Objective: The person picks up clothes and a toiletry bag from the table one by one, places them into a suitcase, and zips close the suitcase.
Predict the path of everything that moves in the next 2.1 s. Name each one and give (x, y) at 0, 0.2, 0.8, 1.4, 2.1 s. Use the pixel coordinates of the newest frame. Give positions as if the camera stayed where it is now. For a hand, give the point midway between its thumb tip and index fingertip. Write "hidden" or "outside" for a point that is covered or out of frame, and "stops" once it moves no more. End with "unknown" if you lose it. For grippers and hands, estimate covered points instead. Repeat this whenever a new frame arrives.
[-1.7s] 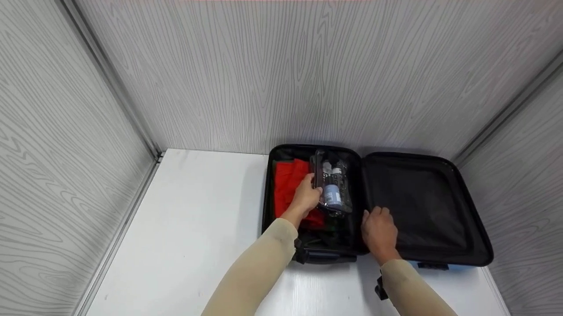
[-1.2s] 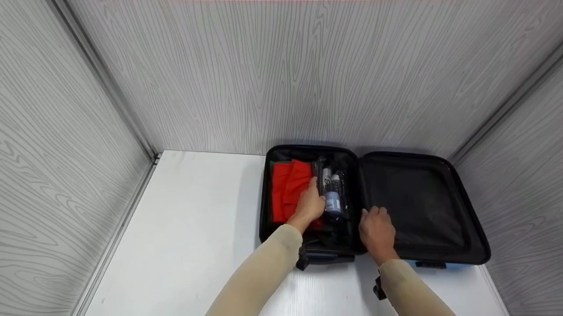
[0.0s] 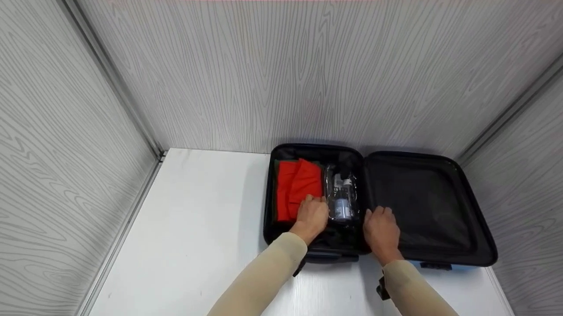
left hand: (321, 200) (321, 200) (322, 201) (321, 195) (284, 199)

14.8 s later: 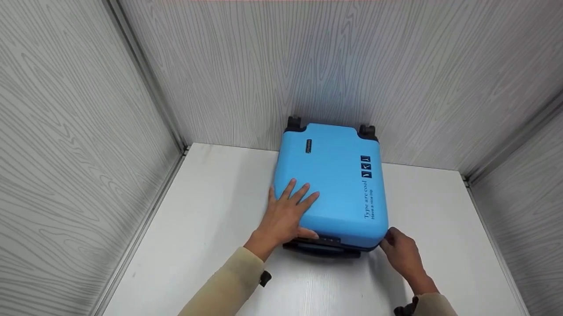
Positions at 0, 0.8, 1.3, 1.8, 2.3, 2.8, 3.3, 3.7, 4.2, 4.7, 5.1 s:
right hand: (376, 234) (378, 242) (374, 249) (362, 255) (352, 253) (340, 253) (331, 251) (321, 247) (307, 246) (303, 246) (293, 243)

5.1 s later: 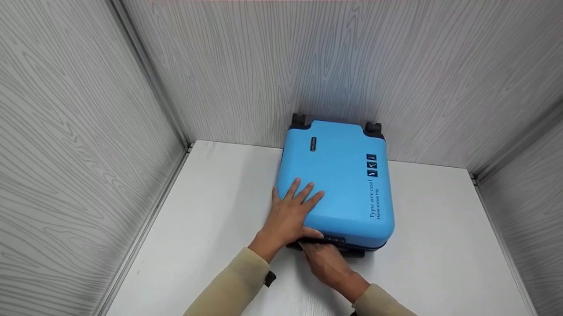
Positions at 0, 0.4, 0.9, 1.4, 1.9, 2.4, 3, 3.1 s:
left hand: (320, 210) (319, 209) (314, 199) (290, 183) (281, 182) (282, 183) (286, 183) unknown
right hand: (297, 242) (296, 242) (307, 247) (336, 232) (366, 201) (366, 196) (368, 197) unknown

